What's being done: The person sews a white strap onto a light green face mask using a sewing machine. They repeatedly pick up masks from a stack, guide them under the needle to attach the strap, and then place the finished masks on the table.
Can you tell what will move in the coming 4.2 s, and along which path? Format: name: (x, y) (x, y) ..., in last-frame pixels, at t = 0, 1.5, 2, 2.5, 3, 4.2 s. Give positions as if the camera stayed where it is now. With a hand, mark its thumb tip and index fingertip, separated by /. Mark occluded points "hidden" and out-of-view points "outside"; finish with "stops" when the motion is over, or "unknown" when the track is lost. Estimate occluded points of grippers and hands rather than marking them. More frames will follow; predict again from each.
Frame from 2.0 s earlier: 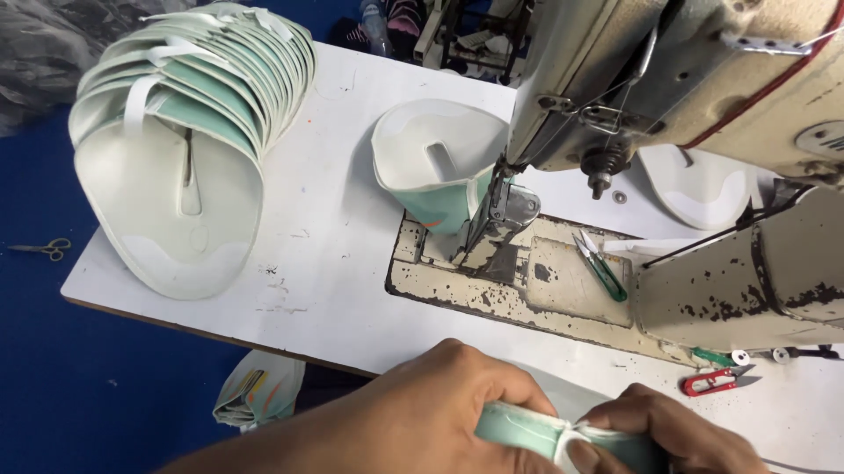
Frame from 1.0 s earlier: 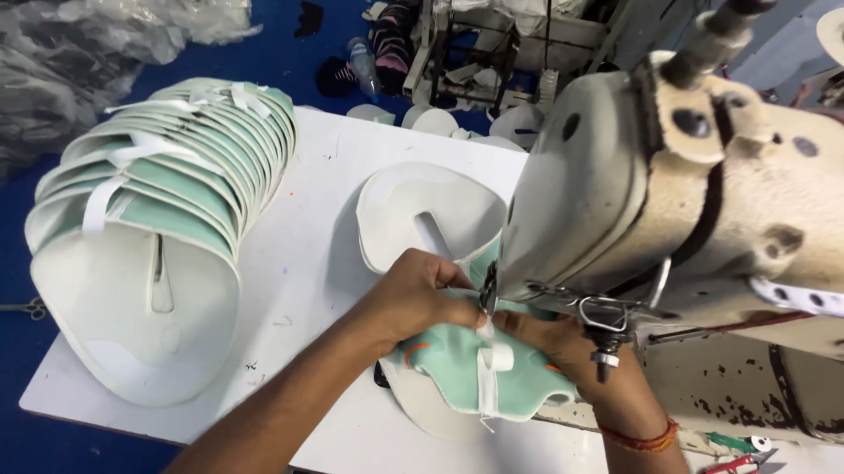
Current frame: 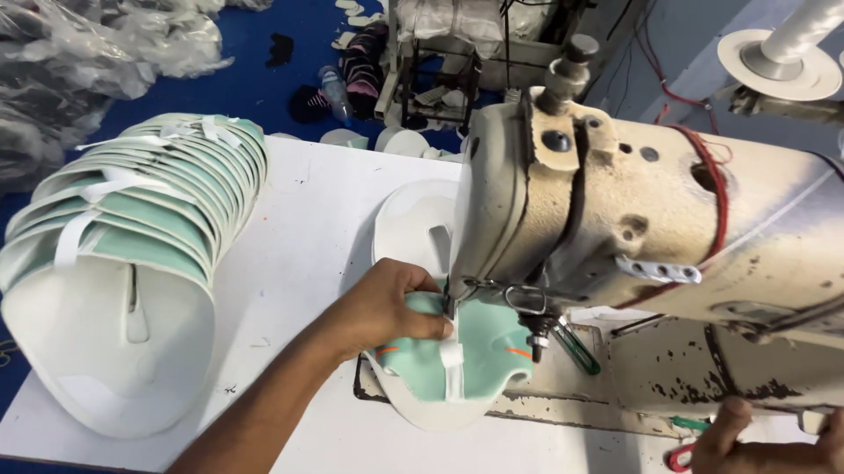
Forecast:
light green mask with white strap and orange marks: (451, 358) (477, 367) (477, 367) (477, 367) (477, 367) (438, 339)
light green mask with white strap and orange marks: (415, 230) hidden (358, 177) (371, 182) (386, 187) (426, 194)
left hand: (447, 334)/(445, 307) (412, 224)/(415, 209) (393, 207)/(395, 201) (422, 217)/(421, 205) (416, 213)/(414, 196) (421, 408)/(421, 406)
right hand: (762, 416)/(831, 428) (490, 307)/(496, 301) (527, 332)/(538, 323) (481, 300)/(484, 288) (505, 324)/(502, 308) (506, 366)/(477, 337)

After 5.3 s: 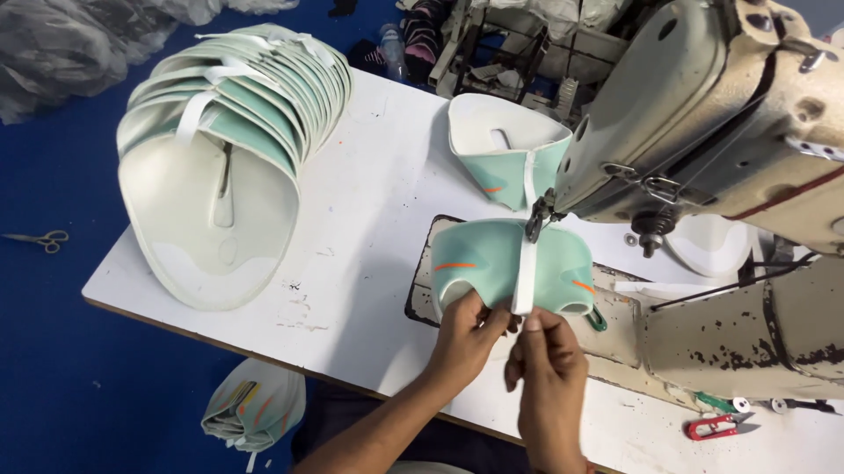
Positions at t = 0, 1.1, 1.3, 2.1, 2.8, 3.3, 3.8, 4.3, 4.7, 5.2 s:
light green mask with white strap and orange marks: (512, 270) (504, 275) (505, 272) (503, 254) (512, 237) (520, 242) (524, 238) (515, 260) (529, 263) (526, 271)
left hand: (507, 307)/(510, 309) (495, 312)/(512, 316) (503, 299)/(515, 309) (512, 272)/(513, 289) (522, 252)/(523, 271) (533, 248)/(536, 264) (533, 248)/(538, 268) (542, 189)/(536, 192) (501, 240)/(504, 240) (524, 247)/(523, 242)
right hand: (534, 316)/(518, 319) (523, 322)/(509, 316) (518, 324)/(507, 316) (524, 309)/(541, 256) (538, 277)/(550, 250) (550, 271)/(565, 246) (552, 277)/(572, 243) (575, 262)/(574, 225) (540, 308)/(560, 274) (533, 307)/(588, 252)

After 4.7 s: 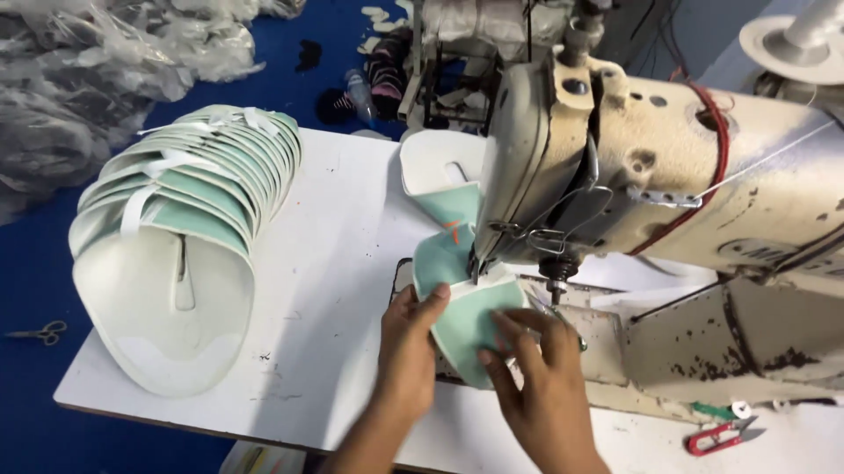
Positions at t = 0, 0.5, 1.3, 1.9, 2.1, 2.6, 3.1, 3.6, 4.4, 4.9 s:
light green mask with white strap and orange marks: (468, 305) (462, 318) (451, 306) (457, 309) (459, 308) (456, 295) (454, 278) (455, 275) (445, 249) (460, 248)
left hand: (442, 285)/(450, 282) (463, 289)/(468, 282) (460, 280)/(463, 273) (460, 275)/(468, 274) (448, 290)/(456, 298) (462, 316)/(467, 326) (458, 304)/(462, 317) (461, 299)/(466, 316) (455, 280)/(458, 306) (465, 275)/(461, 305)
right hand: (484, 351)/(497, 314) (475, 351)/(517, 289) (471, 327)/(501, 270) (474, 323)/(504, 270) (493, 321)/(508, 264) (503, 351)/(484, 304) (519, 345)/(483, 291) (526, 357)/(482, 300) (528, 347)/(482, 280) (753, 383)/(818, 388)

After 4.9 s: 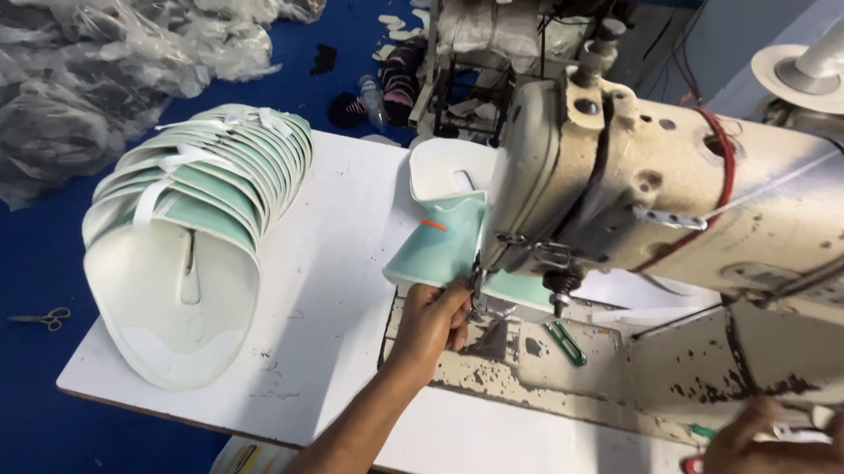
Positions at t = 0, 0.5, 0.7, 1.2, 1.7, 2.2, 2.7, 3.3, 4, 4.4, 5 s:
light green mask with white strap and orange marks: (173, 296) (173, 296) (183, 290) (409, 385) (452, 471) (416, 421) (438, 403) (365, 206) (393, 168) stops
light green mask with white strap and orange marks: hidden hidden hidden (174, 311) (174, 311) (174, 311) (174, 311) (174, 311) (272, 357) (387, 429) (362, 411)
left hand: (465, 281)/(460, 310) (368, 290)/(367, 286) (259, 320)/(198, 281) outside/(359, 447) outside/(415, 465) (404, 460)/(409, 450) (434, 473)/(424, 409) (343, 264)/(347, 228) (307, 441)/(285, 375) outside/(396, 460) (393, 461)/(415, 429)
right hand: (747, 404)/(812, 412) (592, 437)/(597, 437) (470, 442)/(471, 434) (539, 408)/(504, 387) (527, 453)/(537, 406) outside/(513, 408) (515, 472)/(519, 425) (460, 429)/(456, 418) (457, 415)/(455, 398) (468, 422)/(471, 396) (432, 455)/(437, 426)

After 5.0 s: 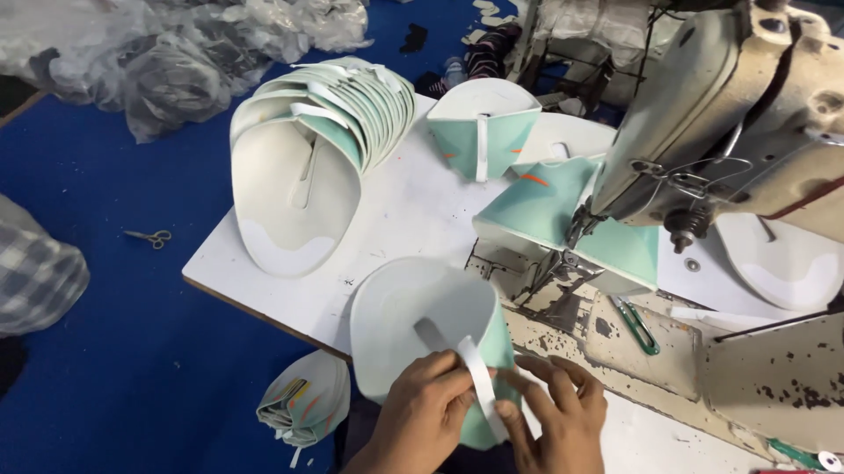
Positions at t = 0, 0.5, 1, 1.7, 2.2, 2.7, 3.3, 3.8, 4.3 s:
light green mask with white strap and orange marks: (435, 349) (445, 360) (450, 366) (452, 381) (478, 425) (498, 432) (574, 439) (548, 312) (551, 286)
left hand: (465, 395)/(489, 369) (461, 379)/(455, 342) (468, 427)/(457, 419) (469, 450)/(468, 436) outside outside (555, 418)/(544, 413) (548, 271)/(538, 273) (554, 248)/(545, 249)
right hand: (500, 398)/(509, 371) outside/(495, 473) outside (492, 470)/outside outside outside (608, 444)/(634, 421) (573, 274)/(597, 270) (582, 240)/(593, 252)

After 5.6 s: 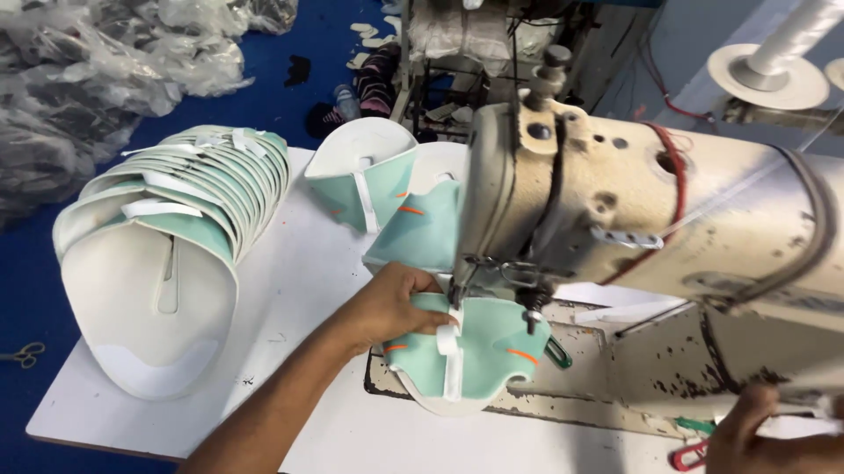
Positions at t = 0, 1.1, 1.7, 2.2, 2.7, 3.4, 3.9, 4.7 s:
light green mask with white strap and orange marks: (462, 349) (439, 360) (447, 361) (448, 360) (439, 345) (445, 349) (446, 342) (433, 348)
left hand: (452, 326)/(451, 312) (448, 335)/(435, 322) (435, 326)/(420, 299) (403, 373)/(399, 336) (439, 418)/(444, 397) (455, 364)/(461, 376) (444, 384)/(454, 383) (429, 390)/(449, 392)
right hand: (738, 420)/(783, 419) (481, 377)/(484, 342) (478, 374)/(479, 338) (505, 387)/(483, 342) (501, 369)/(472, 355) (493, 404)/(496, 383) (472, 397)/(457, 380) (453, 411)/(440, 387)

